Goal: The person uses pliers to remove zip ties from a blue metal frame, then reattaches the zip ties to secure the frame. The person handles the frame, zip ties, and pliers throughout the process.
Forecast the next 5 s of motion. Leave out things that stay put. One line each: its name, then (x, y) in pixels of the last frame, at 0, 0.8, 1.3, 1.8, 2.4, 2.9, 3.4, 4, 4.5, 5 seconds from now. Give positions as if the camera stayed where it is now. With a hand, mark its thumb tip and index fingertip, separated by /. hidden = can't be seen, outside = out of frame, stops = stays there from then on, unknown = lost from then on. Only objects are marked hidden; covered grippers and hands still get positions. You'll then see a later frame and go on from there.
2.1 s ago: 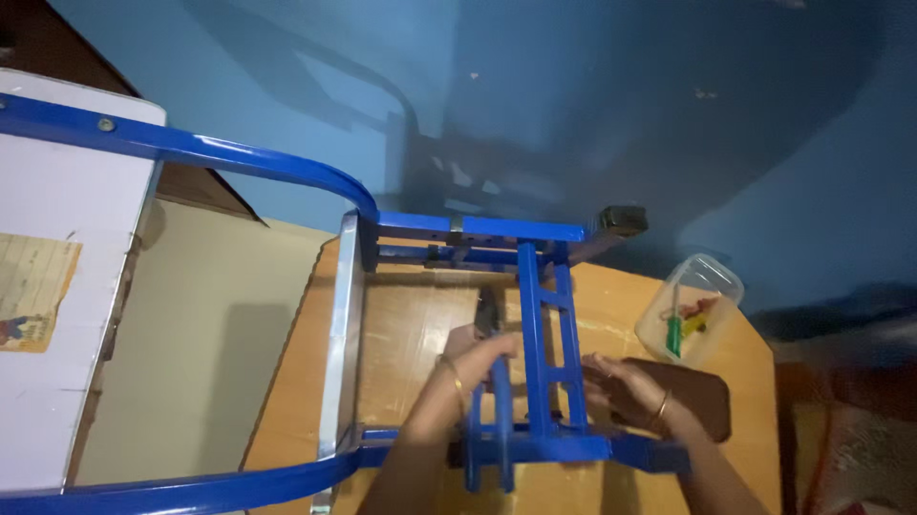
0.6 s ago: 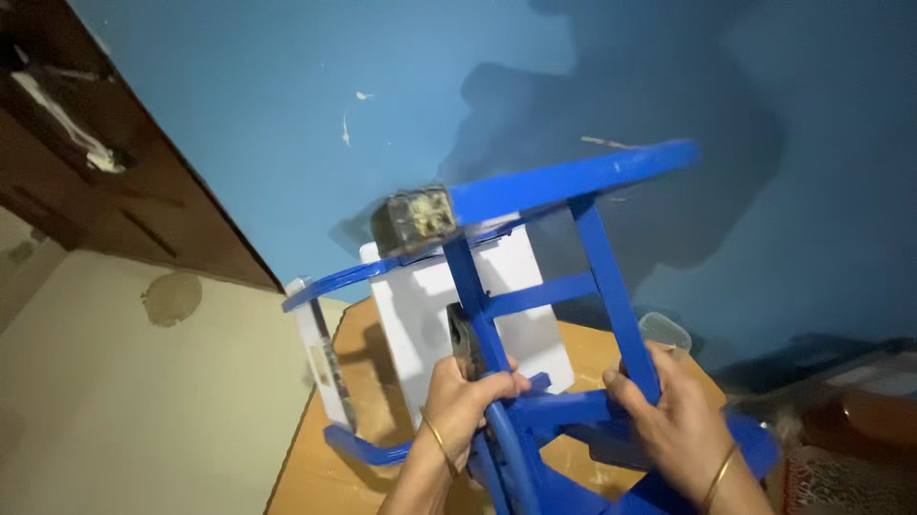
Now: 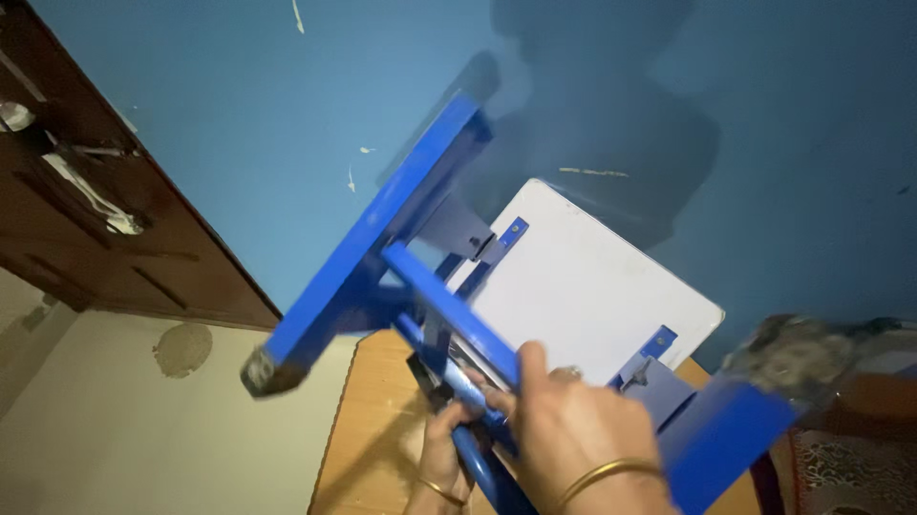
blue metal desk frame with white top: (502, 336) (454, 340) (452, 331) (464, 344) (498, 335) (492, 348) stops
blue-handled pliers: (458, 429) (364, 471) (354, 476) (366, 500) (338, 446) (253, 436) (428, 414) (458, 404) (473, 395) (471, 397)
left hand: (471, 401)/(475, 379) (393, 440)/(390, 430) (382, 443)/(377, 440) (394, 479)/(388, 464) (363, 424)/(346, 435) (279, 399)/(259, 414) (433, 380)/(427, 381) (462, 390)/(465, 394) (489, 390)/(478, 384) (489, 395)/(472, 380)
right hand: (499, 394)/(542, 377) (519, 447)/(529, 399) (537, 488)/(520, 459) (552, 508)/(553, 505) outside/(535, 490) outside/(526, 508) outside/(486, 473) (488, 420)/(477, 446) (496, 410)/(491, 437) (486, 417)/(464, 425)

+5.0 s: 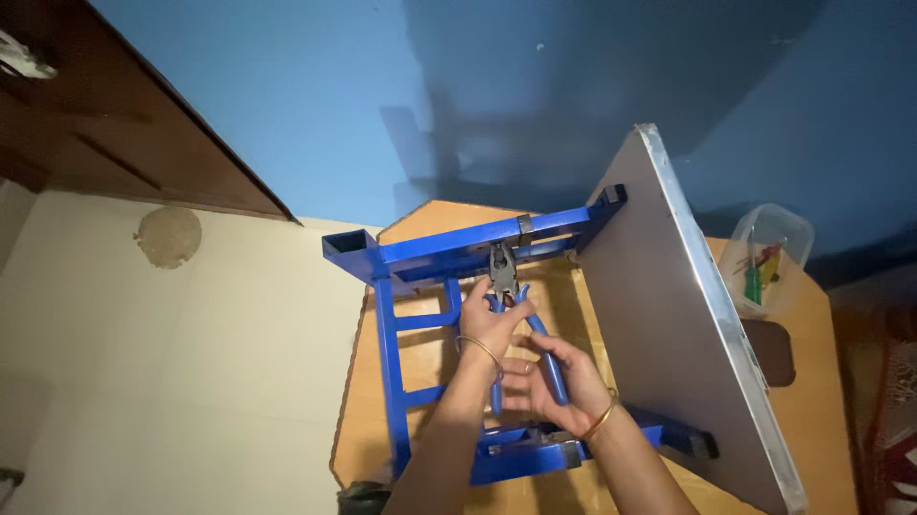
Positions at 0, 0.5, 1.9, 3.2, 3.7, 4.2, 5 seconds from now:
left hand: (532, 303)/(510, 283) (530, 299)/(505, 278) (508, 270)/(523, 288) (535, 285)/(537, 306) (523, 289)/(534, 301) (519, 271)/(534, 286) (541, 284)/(531, 310)
right hand: (532, 336)/(505, 343) (530, 349)/(492, 350) (494, 374)/(543, 319) (506, 343)/(554, 317) (538, 325)/(536, 321) (540, 317)/(512, 337) (511, 338)/(534, 332)

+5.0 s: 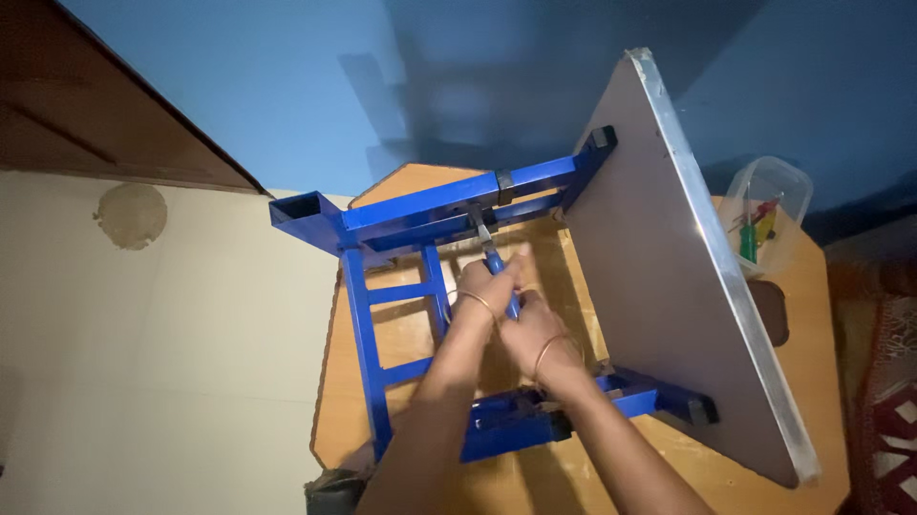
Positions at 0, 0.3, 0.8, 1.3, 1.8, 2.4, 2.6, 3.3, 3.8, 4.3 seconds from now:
left hand: (526, 253)/(516, 281) (508, 241)/(524, 264) (496, 225)/(525, 251) (511, 248)/(520, 247) (518, 284)/(516, 284) (498, 280)/(505, 272) (481, 262)/(502, 272) (469, 245)/(492, 265) (505, 248)/(507, 274) (476, 235)/(516, 264)
right hand: (494, 311)/(519, 304) (490, 339)/(529, 303) (517, 292)/(483, 302) (499, 323)/(512, 307) (531, 281)/(522, 315) (524, 278)/(508, 304) (518, 277)/(485, 315) (502, 278)/(460, 309) (477, 315)/(518, 279) (508, 291)/(469, 301)

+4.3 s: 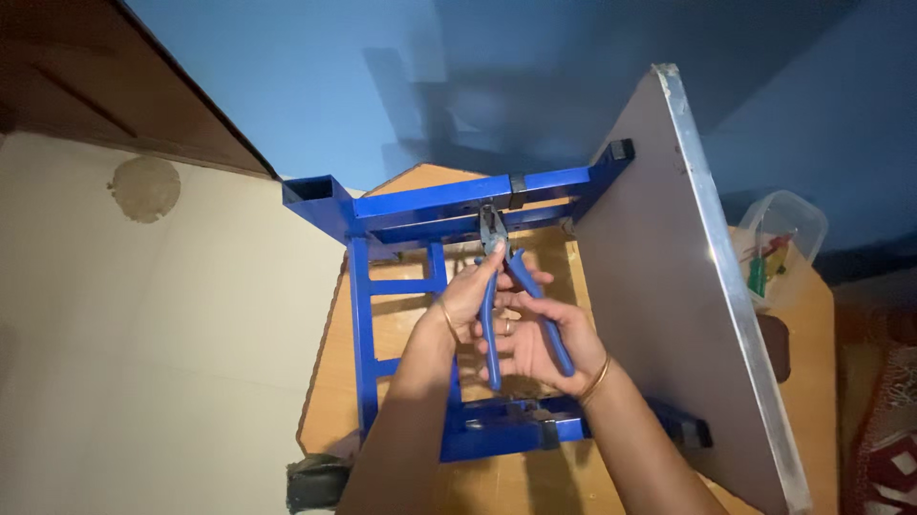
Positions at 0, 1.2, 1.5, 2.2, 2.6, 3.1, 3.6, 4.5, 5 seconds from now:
blue-handled pliers: (503, 272) (505, 280) (506, 276) (495, 269) (500, 274) (501, 269) (496, 272) (525, 287) (521, 292)
left hand: (496, 240)/(531, 271) (502, 252)/(529, 264) (505, 241)/(531, 260) (502, 239)/(521, 260) (528, 255)/(514, 265) (511, 232)/(526, 250) (496, 228)/(505, 244) (472, 212)/(484, 179) (473, 212)/(484, 185)
right hand: (526, 295)/(486, 301) (528, 297)/(501, 320) (530, 293)/(494, 308) (509, 306)/(477, 314) (501, 323)/(491, 317) (494, 326)/(533, 298) (501, 322)/(488, 324) (528, 310)/(544, 296) (537, 326)/(545, 295)

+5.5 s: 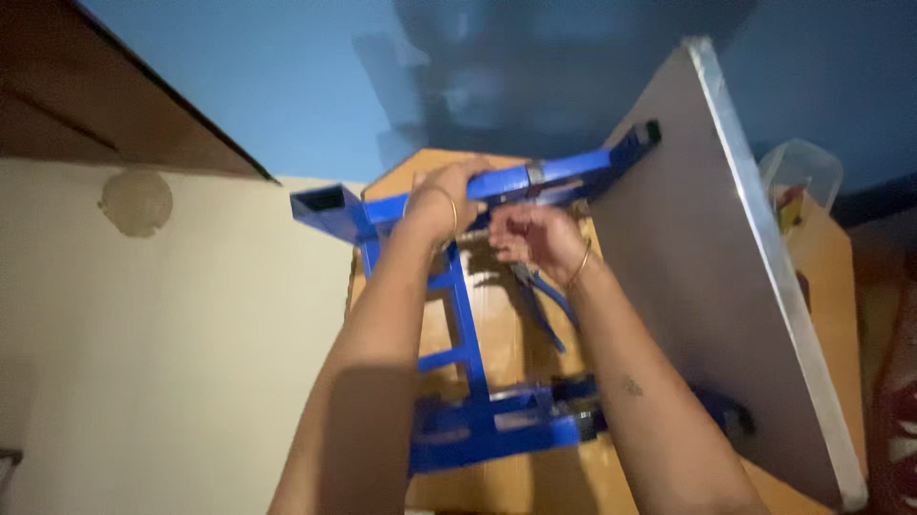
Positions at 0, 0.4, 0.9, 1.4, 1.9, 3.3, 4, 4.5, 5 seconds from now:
blue metal desk frame with white top: (553, 195) (554, 197) (555, 194) (555, 193) (557, 193) (552, 195) (550, 198) (549, 202) (530, 210)
left hand: (480, 206)/(491, 173) (483, 207)/(494, 179) (483, 206)/(494, 178) (482, 205)/(493, 178) (481, 204)/(493, 178) (481, 208)/(498, 174) (482, 207)/(493, 176) (487, 171)/(491, 179) (492, 207)/(486, 176)
right hand: (520, 214)/(503, 222) (509, 196)/(496, 206) (512, 197)/(499, 206) (506, 202)/(507, 205) (515, 196)/(497, 209) (506, 202)/(495, 206) (503, 202)/(492, 210) (501, 205)/(484, 237) (520, 155)/(523, 157)

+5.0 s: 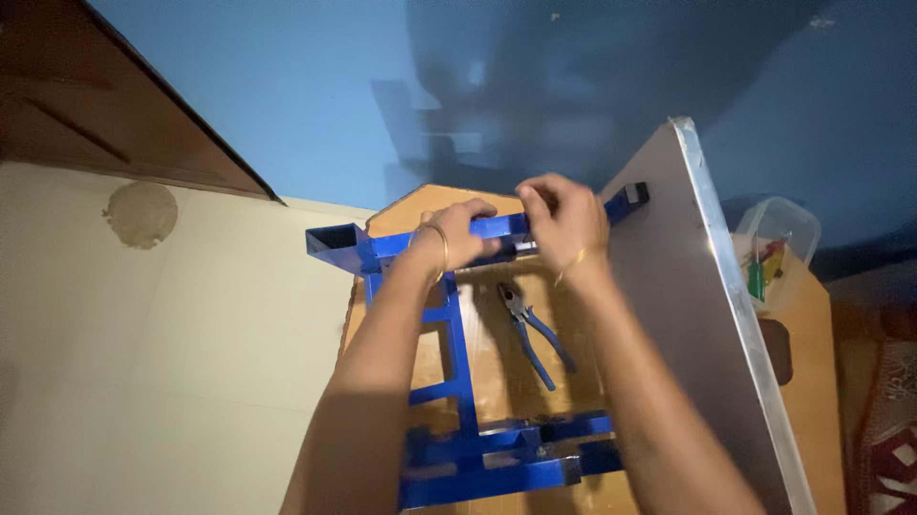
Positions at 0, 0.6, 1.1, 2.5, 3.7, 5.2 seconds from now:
left hand: (495, 242)/(490, 212) (498, 255)/(469, 209) (499, 251)/(469, 215) (483, 265)/(466, 210) (440, 284)/(435, 221) (448, 276)/(438, 226)
right hand: (524, 195)/(526, 197) (490, 213)/(504, 214) (486, 212)/(500, 219) (491, 213)/(488, 215) (488, 216)/(493, 221) (484, 211)/(505, 221)

